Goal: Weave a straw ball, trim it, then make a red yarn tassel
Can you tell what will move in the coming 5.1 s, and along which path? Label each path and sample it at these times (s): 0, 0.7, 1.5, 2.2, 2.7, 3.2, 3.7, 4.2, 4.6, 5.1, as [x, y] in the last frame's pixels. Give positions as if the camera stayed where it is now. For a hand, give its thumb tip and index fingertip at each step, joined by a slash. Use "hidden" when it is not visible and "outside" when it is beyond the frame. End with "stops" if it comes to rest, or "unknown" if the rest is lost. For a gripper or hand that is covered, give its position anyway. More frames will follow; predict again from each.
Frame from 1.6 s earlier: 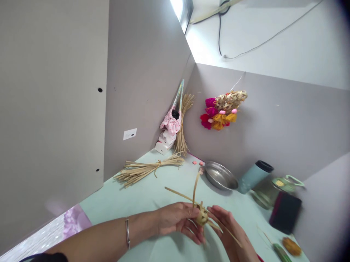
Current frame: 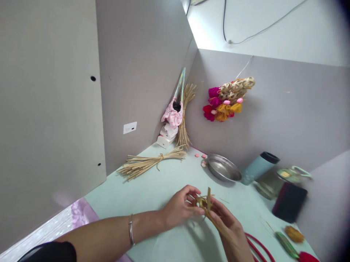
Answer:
woven straw ball: [203, 203] [202, 205] [201, 205] [195, 195] [194, 194] [193, 197] [199, 197] stops
red-handled scissors: [250, 242] [250, 242] [250, 242] [240, 237] [240, 225] [225, 226] [224, 223] [253, 241] stops
left hand: [208, 215]/[201, 195] [209, 212]/[208, 202] [207, 220]/[207, 201] [200, 206]/[202, 189] [197, 199]/[199, 191] [200, 206]/[198, 195] [202, 196]/[201, 191] [207, 209]/[205, 193] [205, 206]/[202, 189] [206, 207]/[201, 189]
right hand: [210, 209]/[206, 197] [208, 208]/[210, 203] [210, 211]/[213, 200] [257, 259]/[247, 243] [245, 245]/[235, 217] [222, 231]/[213, 212] [231, 226]/[225, 219] [210, 207]/[206, 210] [211, 208]/[206, 210] [208, 204]/[207, 216]

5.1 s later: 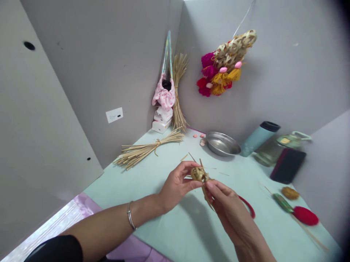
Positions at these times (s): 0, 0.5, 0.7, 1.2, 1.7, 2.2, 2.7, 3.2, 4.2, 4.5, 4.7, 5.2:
left hand: [204, 184]/[199, 168] [205, 187]/[200, 170] [201, 178]/[203, 171] [202, 177]/[202, 172] [200, 176]/[198, 170] [200, 177]/[197, 172] [201, 176]/[196, 172] [201, 177]/[196, 173] [201, 177]/[196, 172] [202, 179]/[197, 173] stops
right hand: [206, 181]/[206, 192] [204, 184]/[207, 195] [205, 186]/[210, 198] [205, 188]/[210, 201] [208, 185]/[207, 193] [208, 184]/[206, 191] [206, 183]/[205, 190] [206, 182]/[205, 188] [208, 181]/[206, 188] [209, 182]/[206, 188] [210, 186]/[204, 188] [208, 186]/[202, 190]

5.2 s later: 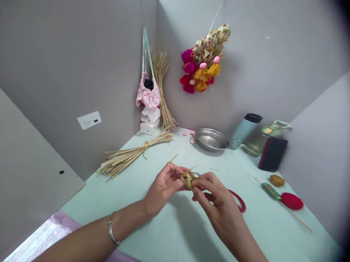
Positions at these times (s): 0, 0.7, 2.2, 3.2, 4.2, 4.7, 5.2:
woven straw ball: [188, 180] [187, 180] [189, 185] [187, 183] [186, 188] [185, 191] [185, 191]
left hand: [185, 181]/[183, 176] [186, 181]/[182, 176] [190, 188]/[186, 181] [187, 181]/[186, 175] [185, 182]/[186, 178] [185, 184]/[184, 181] [184, 185]/[185, 182]
right hand: [193, 187]/[188, 191] [191, 184]/[190, 189] [195, 191]/[195, 188] [194, 189]/[184, 179] [191, 194]/[183, 183] [189, 195]/[184, 186] [187, 193]/[184, 186]

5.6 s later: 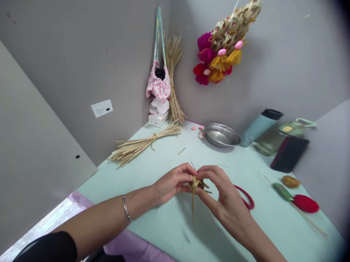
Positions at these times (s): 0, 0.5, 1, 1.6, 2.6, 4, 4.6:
woven straw ball: [196, 185] [195, 184] [196, 184] [198, 182] [196, 180] [199, 170] [200, 172]
left hand: [195, 179]/[196, 176] [196, 180]/[196, 177] [196, 178]/[195, 177] [198, 175]/[197, 174] [195, 168]/[199, 174] [201, 177]/[196, 165] [203, 180]/[196, 170]
right hand: [199, 186]/[196, 182] [198, 186]/[197, 184] [197, 186]/[196, 182] [200, 181]/[198, 179] [201, 179]/[197, 173] [209, 174]/[207, 176] [209, 174]/[206, 175]

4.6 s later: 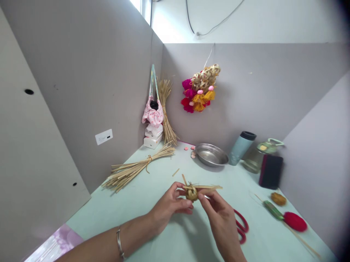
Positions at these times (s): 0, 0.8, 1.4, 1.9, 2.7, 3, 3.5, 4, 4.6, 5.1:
woven straw ball: [191, 194] [190, 195] [188, 191] [188, 190] [189, 191] [189, 191] [189, 192] [188, 193] [192, 209] [193, 210]
left hand: [193, 201]/[188, 191] [196, 205]/[191, 190] [190, 199]/[186, 184] [186, 192]/[185, 184] [187, 195]/[185, 186] [188, 195]/[185, 186] [190, 198]/[186, 188] [189, 200]/[184, 189] [196, 209]/[195, 198] [198, 210]/[196, 200]
right hand: [199, 194]/[196, 196] [195, 198]/[193, 199] [196, 200]/[198, 216] [189, 204]/[194, 219] [191, 202]/[195, 218] [191, 202]/[194, 215] [192, 201]/[195, 216] [193, 201]/[194, 213] [195, 202]/[197, 205] [196, 202]/[198, 202]

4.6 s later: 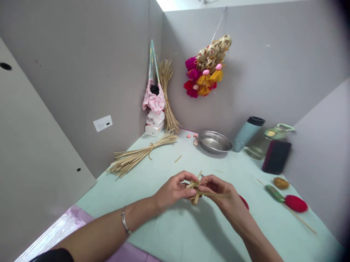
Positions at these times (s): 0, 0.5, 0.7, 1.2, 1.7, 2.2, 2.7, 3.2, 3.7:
woven straw ball: [195, 192] [196, 193] [197, 193] [198, 190] [197, 181] [192, 177] [194, 180] stops
left hand: [199, 192]/[198, 182] [201, 192]/[199, 183] [201, 194]/[200, 186] [198, 190]/[199, 179] [193, 186]/[200, 175] [192, 178]/[195, 169] [195, 183]/[199, 172] [198, 188]/[201, 176] [197, 184]/[198, 175]
right hand: [198, 185]/[200, 188] [199, 185]/[201, 186] [200, 185]/[203, 188] [205, 176]/[204, 180] [204, 181]/[204, 184] [199, 183]/[198, 191] [197, 186]/[198, 197] [199, 188]/[200, 198] [197, 184]/[202, 190]

